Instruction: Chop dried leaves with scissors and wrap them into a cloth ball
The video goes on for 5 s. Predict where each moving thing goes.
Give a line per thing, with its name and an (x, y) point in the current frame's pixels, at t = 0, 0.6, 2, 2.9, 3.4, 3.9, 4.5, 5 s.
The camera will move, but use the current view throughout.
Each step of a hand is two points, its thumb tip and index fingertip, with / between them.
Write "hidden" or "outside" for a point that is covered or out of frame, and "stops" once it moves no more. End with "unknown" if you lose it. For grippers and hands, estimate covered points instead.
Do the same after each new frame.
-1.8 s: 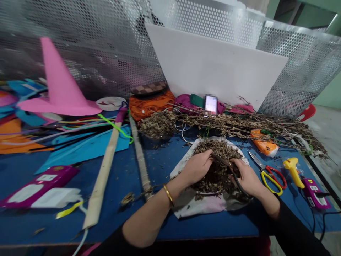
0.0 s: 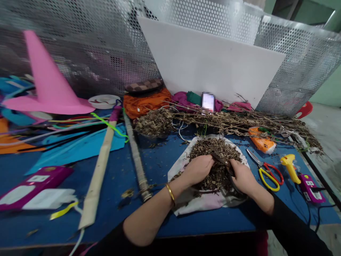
left hand: (213, 158)/(212, 166) (214, 159)/(212, 168) (212, 158)/(217, 157) (212, 158)/(209, 164) (213, 157)/(212, 165) stops

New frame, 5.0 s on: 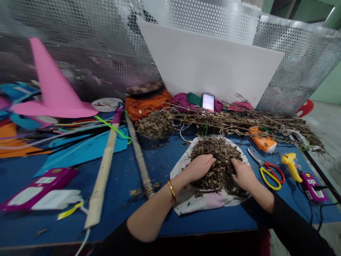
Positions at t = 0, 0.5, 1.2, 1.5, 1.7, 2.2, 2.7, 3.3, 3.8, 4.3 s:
left hand: (215, 158)/(213, 167) (212, 157)/(215, 157) (213, 159)/(211, 162) (215, 160)/(212, 167) (214, 158)/(212, 166) (215, 159)/(213, 167) (215, 159)/(212, 166) (214, 156)/(216, 159) (215, 159)/(211, 161) (215, 158)/(213, 166)

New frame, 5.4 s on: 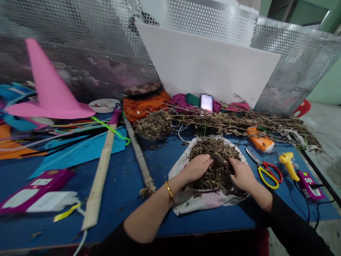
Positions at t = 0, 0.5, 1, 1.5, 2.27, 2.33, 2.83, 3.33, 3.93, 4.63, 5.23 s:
left hand: (214, 159)/(212, 167) (214, 157)/(210, 164) (213, 157)/(216, 161) (213, 157)/(211, 160) (213, 156)/(210, 164) (213, 156)/(211, 164) (214, 157)/(211, 165) (212, 155)/(215, 157) (214, 156)/(214, 163) stops

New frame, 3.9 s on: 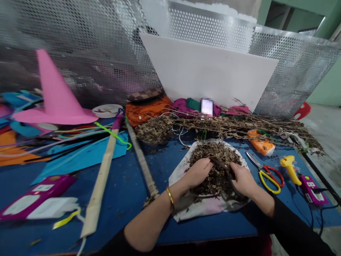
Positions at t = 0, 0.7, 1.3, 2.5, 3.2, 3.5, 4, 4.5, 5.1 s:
left hand: (214, 160)/(215, 168) (214, 161)/(214, 169) (214, 163)/(216, 169) (212, 163)/(218, 164) (211, 160)/(211, 167) (213, 161)/(212, 169) (214, 162)/(213, 171) (210, 158)/(208, 165) (215, 183)/(212, 178)
right hand: (232, 177)/(228, 171) (232, 177)/(229, 171) (231, 176)/(229, 171) (227, 176)/(228, 171) (228, 174)/(229, 171) (231, 176)/(230, 173) (230, 176)/(229, 170) (227, 177)/(230, 169) (228, 175)/(230, 158)

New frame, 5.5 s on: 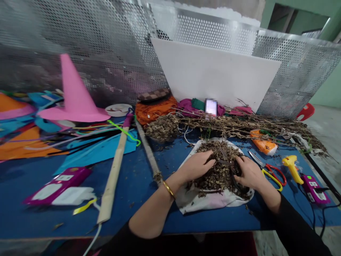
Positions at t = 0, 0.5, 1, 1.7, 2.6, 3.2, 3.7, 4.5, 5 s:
dark metal scissors: (230, 165) (242, 173) (244, 163) stops
left hand: (215, 159)/(212, 162) (217, 150)/(218, 149) (222, 155)/(225, 156) (224, 159)/(224, 165) (201, 130)/(204, 138) (218, 142)/(217, 149) (219, 145)/(218, 151) (210, 138)/(211, 145) (208, 138)/(210, 146)
right hand: (236, 176)/(234, 158) (241, 177)/(241, 165) (223, 157)/(215, 149) (222, 158)/(219, 155) (208, 172)/(206, 174) (212, 178)/(212, 177) (212, 182)/(208, 177) (212, 176)/(203, 164) (215, 174)/(207, 168)

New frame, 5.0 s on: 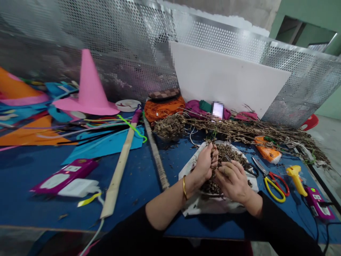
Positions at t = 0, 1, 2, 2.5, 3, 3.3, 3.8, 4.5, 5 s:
dark metal scissors: (250, 169) (250, 169) (250, 169) (250, 169) (250, 169) (250, 169) (243, 176) (246, 172) (258, 176)
pile of chopped dried leaves: (222, 165) (224, 172) (222, 172) (222, 172) (222, 171) (223, 171) stops
left hand: (215, 142)/(217, 149) (234, 166)/(231, 171) (222, 155)/(221, 162) (226, 160)/(225, 168) (228, 165)/(224, 168) (224, 159)/(222, 164) (219, 154)/(217, 158) (218, 152)/(216, 156) (222, 157)/(220, 162)
right hand: (220, 179)/(213, 172) (232, 163)/(227, 164) (231, 160)/(230, 153) (229, 161)/(228, 153) (229, 162)/(228, 163) (234, 161)/(233, 157) (246, 185)/(241, 162) (245, 183)/(245, 166) (247, 178)/(248, 166)

